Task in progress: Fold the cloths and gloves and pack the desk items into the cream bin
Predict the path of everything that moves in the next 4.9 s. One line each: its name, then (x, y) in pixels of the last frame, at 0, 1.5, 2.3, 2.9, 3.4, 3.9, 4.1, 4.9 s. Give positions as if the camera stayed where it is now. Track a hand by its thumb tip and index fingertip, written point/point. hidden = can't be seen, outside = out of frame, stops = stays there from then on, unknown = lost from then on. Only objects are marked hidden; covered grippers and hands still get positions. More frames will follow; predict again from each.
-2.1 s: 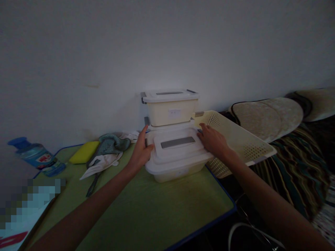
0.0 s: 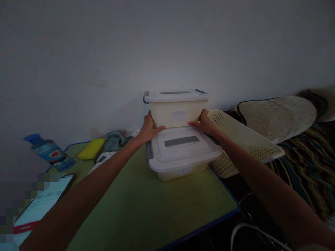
cream bin with latched white lid: (184, 153) (184, 153) (184, 153) (184, 167) (186, 171) (187, 167) (191, 153) (183, 127)
cream bin with grey latches: (177, 112) (190, 140) (189, 141) (190, 139) (190, 142) (197, 124) (202, 96) (187, 73)
white lid with grey handle: (176, 95) (188, 114) (189, 115) (188, 114) (188, 115) (196, 89) (207, 52) (189, 36)
left hand: (164, 126)/(156, 110) (167, 159)/(153, 134) (168, 167)/(152, 133) unknown
right hand: (188, 123)/(196, 114) (204, 149)/(212, 127) (205, 150)/(212, 125) (207, 147)/(205, 137) (209, 151)/(207, 142) (219, 140)/(214, 133) (226, 126)/(219, 121) (209, 98)/(208, 100)

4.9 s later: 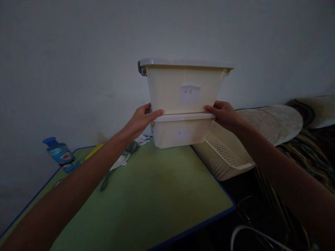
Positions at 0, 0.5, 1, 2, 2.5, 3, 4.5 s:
cream bin with latched white lid: (182, 130) (179, 123) (178, 119) (176, 116) stops
cream bin with grey latches: (185, 89) (182, 88) (179, 87) (177, 89) (177, 89) (182, 73) (183, 171)
white lid with grey handle: (186, 63) (182, 68) (180, 69) (177, 72) (177, 72) (184, 51) (183, 149)
left hand: (164, 110)/(163, 105) (166, 107)/(164, 102) (166, 104)/(164, 101) (164, 103)/(162, 101) (166, 103)/(162, 95) (166, 87)/(161, 77) (160, 185)/(153, 162)
right hand: (203, 107)/(203, 108) (197, 103)/(200, 106) (193, 100)/(198, 103) (190, 99)/(194, 103) (191, 99)/(192, 102) (195, 90)/(196, 93) (201, 190)/(203, 174)

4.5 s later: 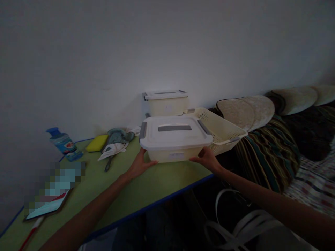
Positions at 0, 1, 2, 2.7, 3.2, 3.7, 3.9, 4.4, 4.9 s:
white lid with grey handle: (175, 131) (169, 137) stops
left hand: (157, 160)/(150, 145) (154, 165)/(150, 151) (149, 134)/(144, 124) (148, 135)/(147, 127) (147, 135)/(146, 127) (147, 135)/(146, 128) (147, 135)/(146, 128) (146, 135)/(146, 127) (142, 137)/(143, 126)
right hand: (190, 160)/(191, 149) (185, 161)/(187, 152) (188, 127)/(183, 123) (189, 130)/(185, 123) (189, 130)/(188, 124) (193, 130)/(188, 125) stops

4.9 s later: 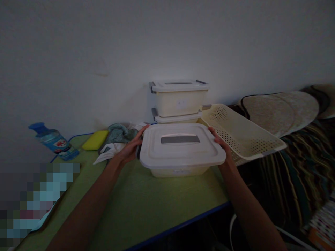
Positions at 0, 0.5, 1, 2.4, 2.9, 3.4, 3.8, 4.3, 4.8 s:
cream bin with grey latches: (181, 161) (182, 161) (181, 153) stops
white lid with grey handle: (181, 143) (182, 143) (181, 143) (190, 97) (186, 85) (183, 82) stops
right hand: (214, 137)/(206, 126) (212, 138)/(210, 129) (225, 160)/(226, 148) (225, 112)/(235, 97) (213, 91)/(219, 84) (206, 85)/(211, 81) stops

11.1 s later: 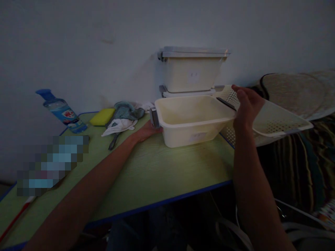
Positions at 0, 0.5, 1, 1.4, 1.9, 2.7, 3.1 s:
white cloth: (120, 126) (126, 124) (126, 125) (128, 127) (127, 128) (126, 130) (111, 122)
grey-blue cloth: (128, 112) (128, 112) (128, 112) (128, 112) (129, 113) (135, 118) (131, 117)
left hand: (166, 129)/(168, 118) (127, 120)/(128, 118) (121, 129)/(122, 126) (121, 130)/(123, 129) (122, 130)/(125, 127) (125, 128)/(125, 124) (119, 126)/(120, 122)
right hand: (239, 90)/(236, 87) (274, 93)/(263, 91) (174, 124)/(166, 126) (132, 142)/(128, 140) (135, 127)/(130, 115) (135, 127)/(133, 121) (131, 131)/(126, 129)

